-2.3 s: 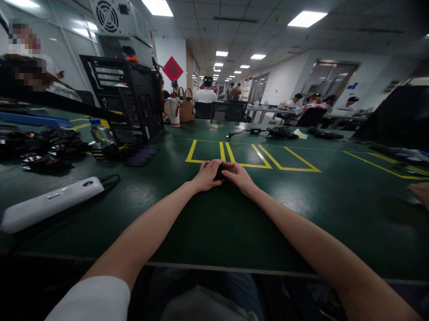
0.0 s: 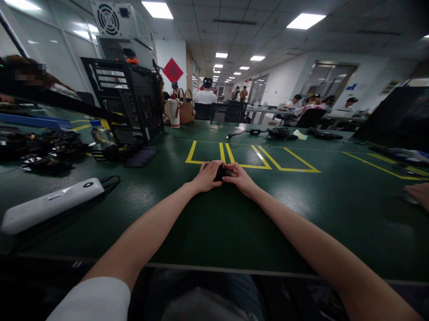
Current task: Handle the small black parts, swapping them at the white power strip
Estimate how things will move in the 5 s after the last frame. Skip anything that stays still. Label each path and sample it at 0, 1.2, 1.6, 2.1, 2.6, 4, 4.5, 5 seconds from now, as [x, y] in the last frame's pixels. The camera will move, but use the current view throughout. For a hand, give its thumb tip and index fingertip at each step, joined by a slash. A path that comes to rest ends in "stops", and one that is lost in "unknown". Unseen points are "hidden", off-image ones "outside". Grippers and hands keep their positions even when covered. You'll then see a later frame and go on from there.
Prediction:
small black mouse-like device: [220, 173] [220, 173] [219, 173] [216, 170] [221, 183] [86, 224] [110, 220] [210, 179]
small black plastic cover: hidden hidden hidden [232, 176] [232, 187] hidden hidden hidden
left hand: [221, 182]/[225, 165] [222, 182]/[225, 165] [221, 181]/[224, 164] [222, 177]/[219, 162] [226, 195]/[227, 172] [92, 221]/[100, 206] [120, 221]/[125, 205] [213, 188]/[215, 176]
right hand: [224, 179]/[227, 168] [225, 177]/[228, 169] [224, 175]/[225, 167] [228, 178]/[229, 173] [228, 198]/[226, 182] [273, 240]/[270, 230] [265, 240]/[262, 232] [223, 184]/[221, 180]

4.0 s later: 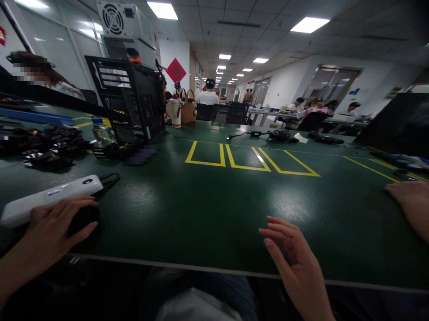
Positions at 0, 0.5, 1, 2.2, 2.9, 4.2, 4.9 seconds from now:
small black mouse-like device: [84, 219] [108, 216] [208, 180] [215, 173] stops
left hand: [91, 217]/[99, 202] [118, 218]/[123, 202] [212, 188]/[214, 176] [220, 183]/[224, 164] stops
right hand: [269, 242]/[267, 231] [262, 242]/[258, 234] [222, 185]/[220, 181] [221, 179]/[222, 169] stops

